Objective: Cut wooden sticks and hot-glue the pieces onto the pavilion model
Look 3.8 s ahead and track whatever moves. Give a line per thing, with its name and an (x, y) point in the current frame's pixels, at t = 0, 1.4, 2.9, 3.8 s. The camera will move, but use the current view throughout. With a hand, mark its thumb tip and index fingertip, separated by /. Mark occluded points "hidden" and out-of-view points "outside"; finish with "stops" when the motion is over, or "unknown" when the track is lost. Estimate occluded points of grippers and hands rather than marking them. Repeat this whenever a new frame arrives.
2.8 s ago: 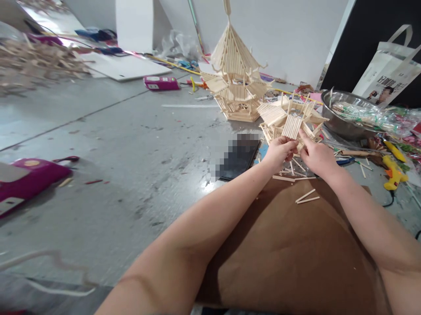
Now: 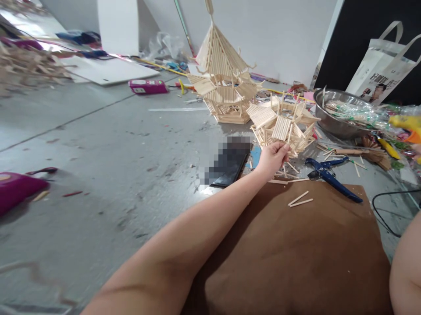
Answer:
yellow hot glue gun: (409, 125) (334, 119) (326, 123) (323, 126)
right hand: (408, 142)/outside (333, 127)/(333, 132) (326, 129)/(327, 134) (322, 133)/(324, 136)

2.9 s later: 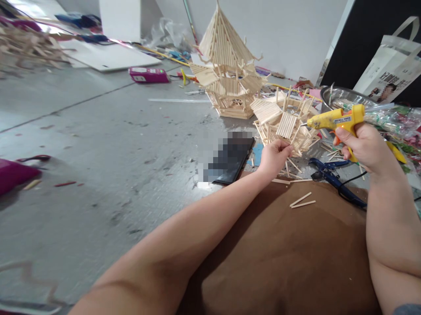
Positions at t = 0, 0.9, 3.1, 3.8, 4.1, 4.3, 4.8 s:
left hand: (293, 146)/(289, 153) (293, 142)/(289, 149) (296, 143)/(289, 149) (294, 140)/(286, 145) stops

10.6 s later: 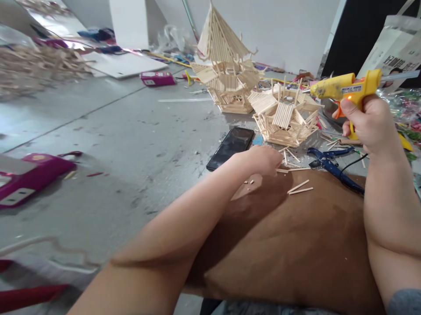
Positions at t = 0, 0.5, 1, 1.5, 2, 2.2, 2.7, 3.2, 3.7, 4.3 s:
yellow hot glue gun: (349, 90) (347, 89) (350, 89) (348, 91) (354, 94) (348, 96) (346, 99) (343, 100) (345, 98) (352, 94)
thin wooden stick: hidden hidden hidden (283, 175) (293, 126) (293, 121) (292, 119) (292, 120) (293, 119) (294, 131)
left hand: (272, 174)/(276, 169) (274, 167)/(275, 169) (276, 169)/(275, 166) (276, 177)/(278, 178) (292, 131)/(291, 137) (292, 129)/(290, 138) (289, 129)/(291, 136) (290, 129)/(293, 137) (291, 130)/(293, 138) (299, 140)/(291, 142)
right hand: (340, 101)/(339, 104) (340, 101)/(338, 105) (340, 100)/(342, 104) (340, 102)/(340, 107) (354, 94)/(347, 106) (350, 97)/(343, 111) (347, 100)/(342, 113) (346, 99)/(341, 115) (347, 99)/(341, 114) (354, 95)/(347, 108)

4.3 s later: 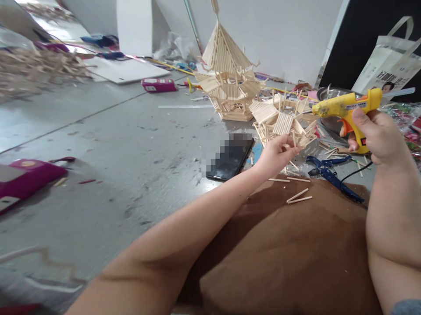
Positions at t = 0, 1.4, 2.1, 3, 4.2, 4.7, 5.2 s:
thin wooden stick: (294, 140) (292, 139) (293, 131) stops
left hand: (299, 149)/(291, 151) (293, 142)/(291, 151) (292, 137)/(291, 145) (294, 136)/(290, 143) (294, 136)/(291, 143) stops
right hand: (352, 109)/(346, 120) (350, 109)/(346, 121) (347, 111)/(344, 121) (344, 112)/(340, 121) stops

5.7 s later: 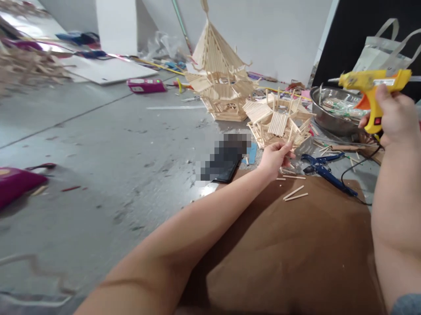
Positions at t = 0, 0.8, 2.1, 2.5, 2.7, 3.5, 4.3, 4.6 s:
yellow hot glue gun: (374, 88) (376, 155) (379, 161) stops
blue-handled cutter: (324, 171) (324, 171) (347, 150) (346, 156) (354, 162) (322, 169) (319, 171) (319, 172)
thin wooden stick: (291, 139) (300, 152) (312, 180) (321, 198) (326, 202) (301, 166) (300, 170) (300, 170)
left hand: (293, 142)/(290, 150) (294, 161)/(292, 168) (304, 185)/(303, 186) (311, 200)/(309, 204) (314, 200)/(312, 207) (293, 172)/(290, 182) (295, 174)/(290, 185) (295, 174)/(290, 186)
right hand: (374, 88)/(368, 100) (374, 156)/(380, 154) (348, 169)/(349, 178) (347, 177)/(328, 166) (350, 173)/(327, 165) (325, 186)/(324, 164) (324, 188)/(322, 168) (324, 188)/(322, 169)

